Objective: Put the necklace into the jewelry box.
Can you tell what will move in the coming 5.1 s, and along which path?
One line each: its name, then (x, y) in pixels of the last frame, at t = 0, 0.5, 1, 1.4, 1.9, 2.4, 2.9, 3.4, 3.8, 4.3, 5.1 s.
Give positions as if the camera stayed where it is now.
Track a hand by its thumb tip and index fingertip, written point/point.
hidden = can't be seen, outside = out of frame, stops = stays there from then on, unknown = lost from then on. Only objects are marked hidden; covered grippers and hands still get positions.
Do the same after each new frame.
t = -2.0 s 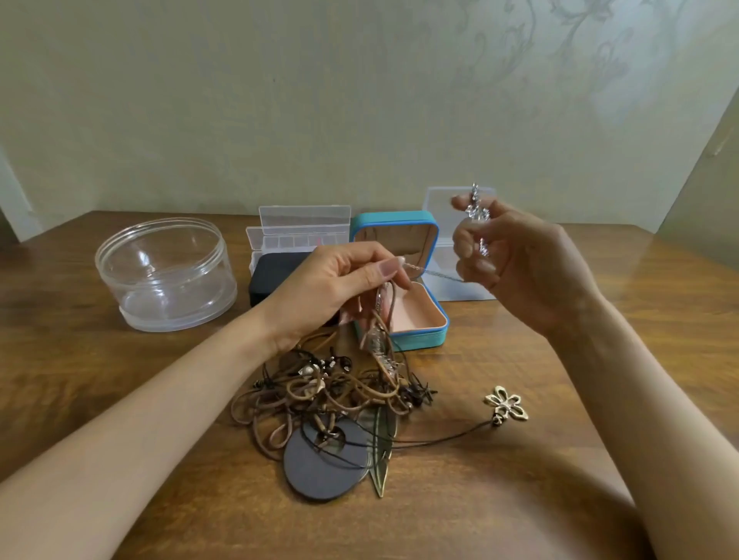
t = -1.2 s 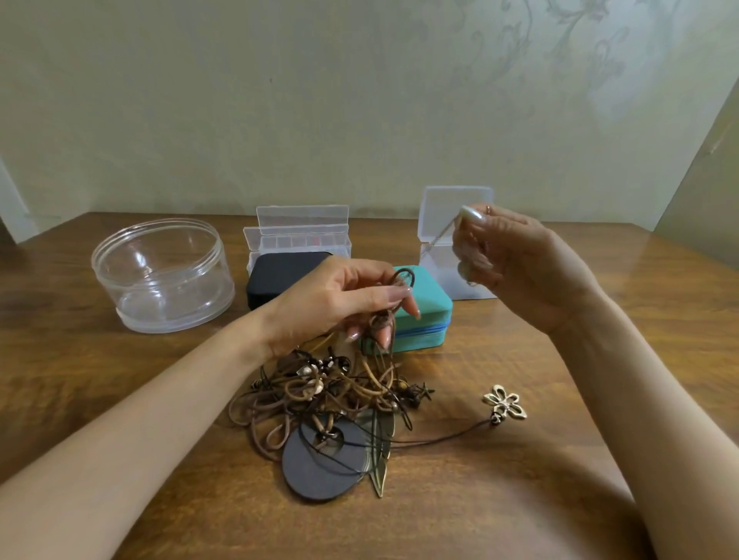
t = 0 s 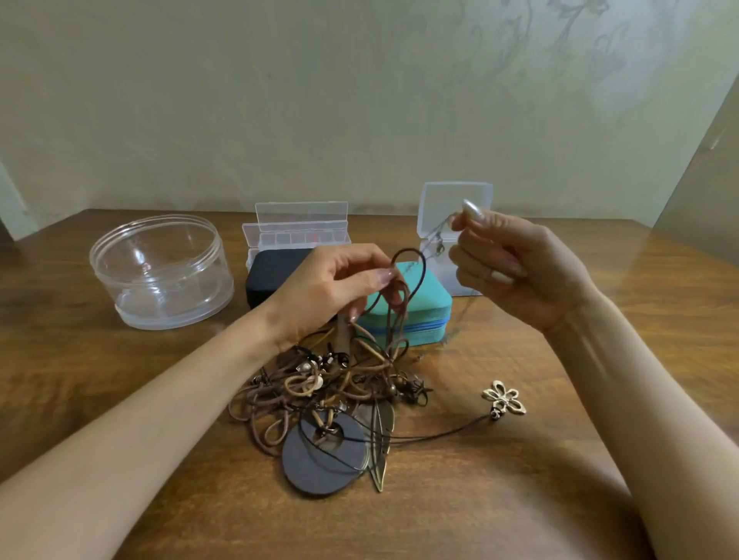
silver chain necklace with cross pendant: (446, 229) (478, 375) (470, 398) stops
left hand: (396, 274)/(401, 290) (376, 267)/(387, 283) (399, 270)/(414, 278) (390, 251)/(406, 262) (393, 251)/(397, 276) (403, 253)/(409, 285) (446, 274)/(432, 239) (393, 237)/(403, 245) (396, 229)/(408, 244) (388, 224)/(386, 238) (409, 242)/(411, 232)
right hand: (469, 215)/(456, 232) (493, 204)/(482, 207) (448, 235)/(432, 243) (424, 253)/(425, 265) (440, 234)/(425, 244) (494, 194)/(482, 197) (426, 251)/(417, 258) (422, 265)/(410, 260) (424, 252)/(416, 256) (417, 255)/(422, 258) (413, 256)/(417, 261)

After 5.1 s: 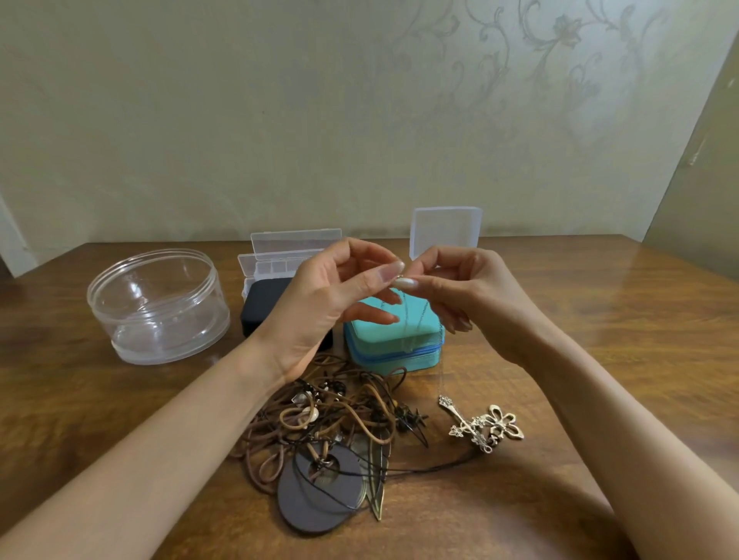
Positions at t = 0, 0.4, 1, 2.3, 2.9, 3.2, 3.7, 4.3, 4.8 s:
silver chain necklace with cross pendant: (464, 424) (466, 424) (473, 425) (454, 325) (453, 316) (414, 285) (357, 243) (382, 274) (397, 302)
left hand: (398, 273)/(400, 263) (392, 260)/(394, 249) (433, 222)/(432, 207) (427, 272)/(428, 255) (418, 280)/(448, 313) (412, 292)/(406, 280) (349, 243)/(347, 237) (363, 263)/(373, 261) (376, 282)/(388, 281)
right hand: (403, 286)/(408, 290) (403, 297)/(406, 300) (431, 251)/(417, 253) (475, 223)/(472, 242) (483, 221)/(481, 226) (498, 217)/(494, 218) (399, 297)/(398, 296) (438, 247)/(428, 265) (427, 253)/(432, 283)

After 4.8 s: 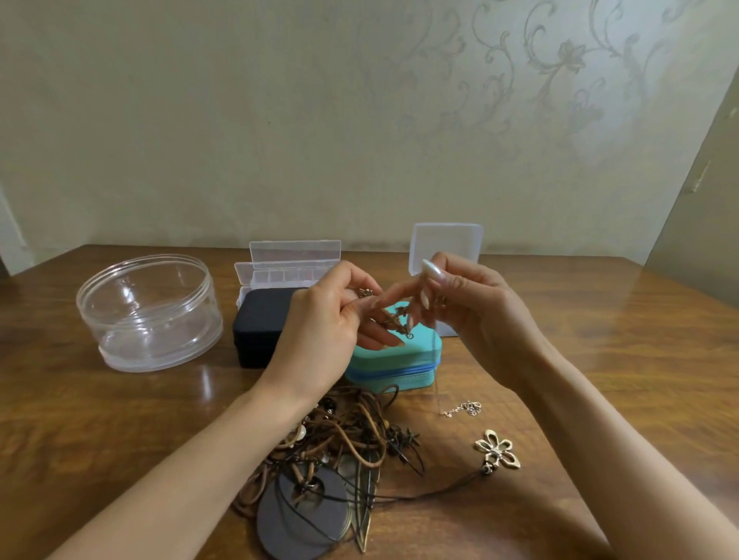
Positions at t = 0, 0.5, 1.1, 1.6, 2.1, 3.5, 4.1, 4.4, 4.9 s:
silver chain necklace with cross pendant: (393, 319) (407, 280) (409, 298) (398, 311) (494, 359) (489, 334) (435, 326) (417, 344) (400, 368)
left hand: (372, 297)/(384, 296) (388, 287)/(387, 290) (392, 297)/(396, 298) (386, 311)/(394, 322) (406, 380)/(392, 289) (395, 366)/(377, 305) (398, 368)/(380, 307) (400, 370)/(386, 321) (405, 343)/(405, 315)
right hand: (424, 269)/(428, 300) (483, 247)/(486, 261) (485, 242)/(493, 267) (512, 229)/(509, 246) (467, 242)/(462, 268) (453, 215)/(467, 256) (391, 219)/(407, 256) (392, 239)/(403, 274) (397, 237)/(403, 271)

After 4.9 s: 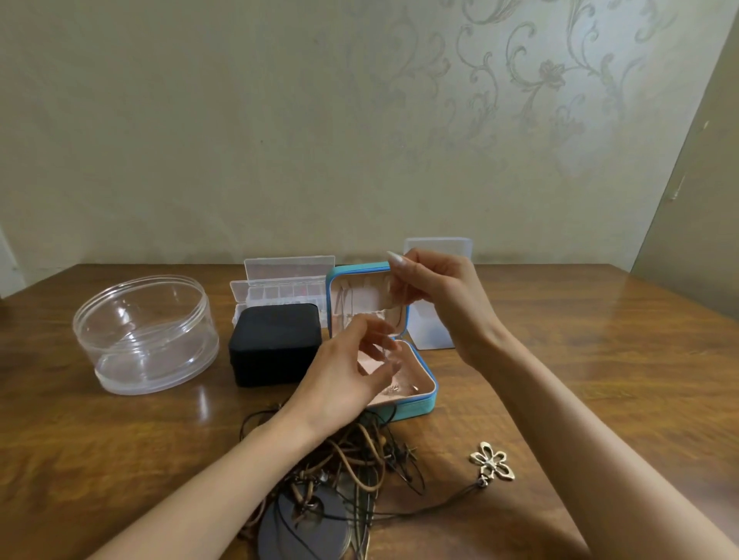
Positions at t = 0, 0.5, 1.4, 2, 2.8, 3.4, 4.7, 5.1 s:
silver chain necklace with cross pendant: (395, 384) (397, 329) (393, 369) (398, 381) (395, 389) (401, 382) (398, 394) (393, 390)
left hand: (400, 358)/(399, 331) (409, 351)/(403, 325) (397, 357)/(385, 347) (405, 375)/(395, 369) (387, 325)/(384, 330) (403, 297)/(385, 282) (389, 282)/(384, 278) (383, 285)/(388, 280)
right hand: (389, 256)/(396, 290) (400, 232)/(386, 256) (400, 248)/(395, 275) (400, 258)/(397, 286) (408, 250)/(403, 279) (409, 253)/(402, 280) (414, 296)/(413, 289) (401, 275)/(411, 287)

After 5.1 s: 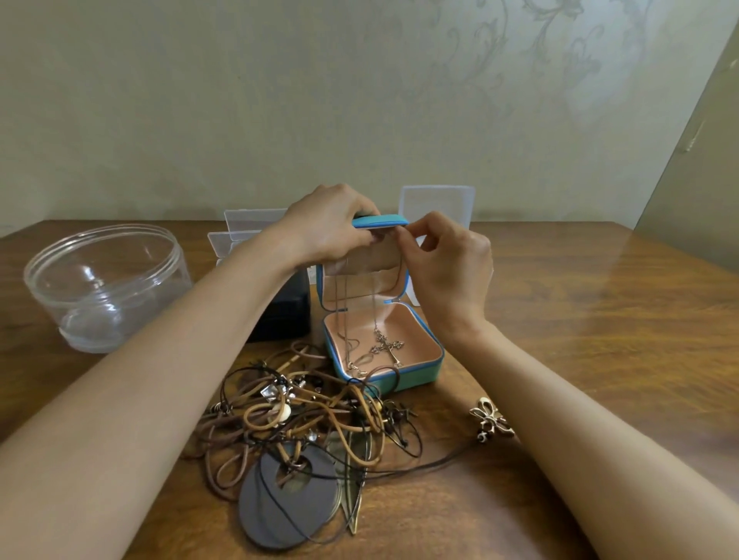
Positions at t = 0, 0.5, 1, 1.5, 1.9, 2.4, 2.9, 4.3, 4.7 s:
silver chain necklace with cross pendant: (387, 346) (387, 346) (387, 345) (384, 337) (382, 329) (381, 331) (368, 322) hidden hidden
teal jewelry box: (379, 328) (380, 329) (381, 327) (382, 326) (380, 318) (377, 316) (367, 306) (317, 295) (317, 295)
tangled bunch of cord necklaces: (300, 432) (300, 432) (300, 432) (300, 432) (300, 432) (300, 432) (300, 432) (279, 435) (281, 429)
left hand: (376, 234)/(382, 229) (382, 236)/(380, 226) (391, 239)/(374, 228) (388, 237)/(380, 227) (393, 229)/(377, 222) (349, 253)/(355, 234) (329, 227)/(318, 207) (274, 381)/(281, 358) (275, 331)/(273, 324)
right hand: (397, 222)/(407, 235) (407, 228)/(404, 244) (397, 253)/(400, 273) (392, 262)/(393, 274) (397, 242)/(395, 242) (388, 277)/(386, 262) (379, 359)/(377, 344) (307, 309)/(314, 315) (303, 327)/(314, 331)

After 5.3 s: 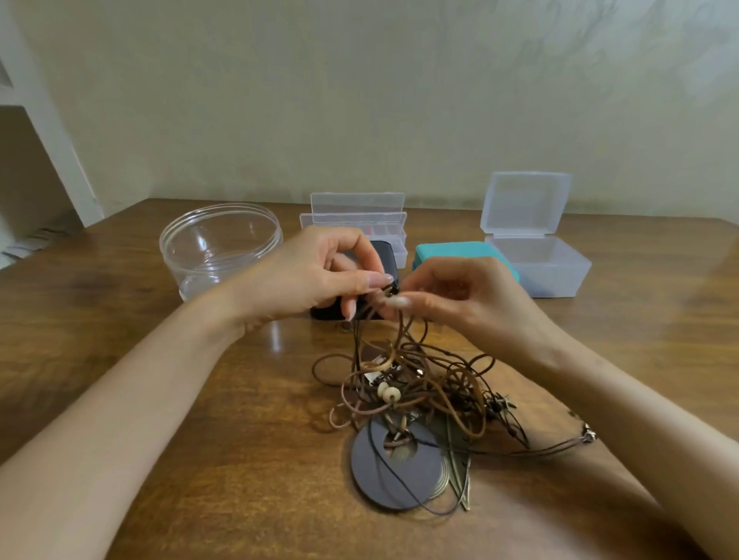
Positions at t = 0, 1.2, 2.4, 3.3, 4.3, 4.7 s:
dark cord necklace with flower pendant: (585, 428) (534, 429) (494, 429) (549, 303) (393, 296) (394, 259)
left hand: (392, 279)/(386, 279) (336, 187)/(312, 177) (375, 224)/(348, 282) (432, 244)/(449, 253) (410, 290)/(411, 299) (378, 319)/(348, 238)
right hand: (386, 305)/(390, 304) (416, 309)/(408, 310) (405, 385)/(414, 380) (462, 229)/(442, 250) (374, 309)/(382, 296) (392, 240)/(405, 264)

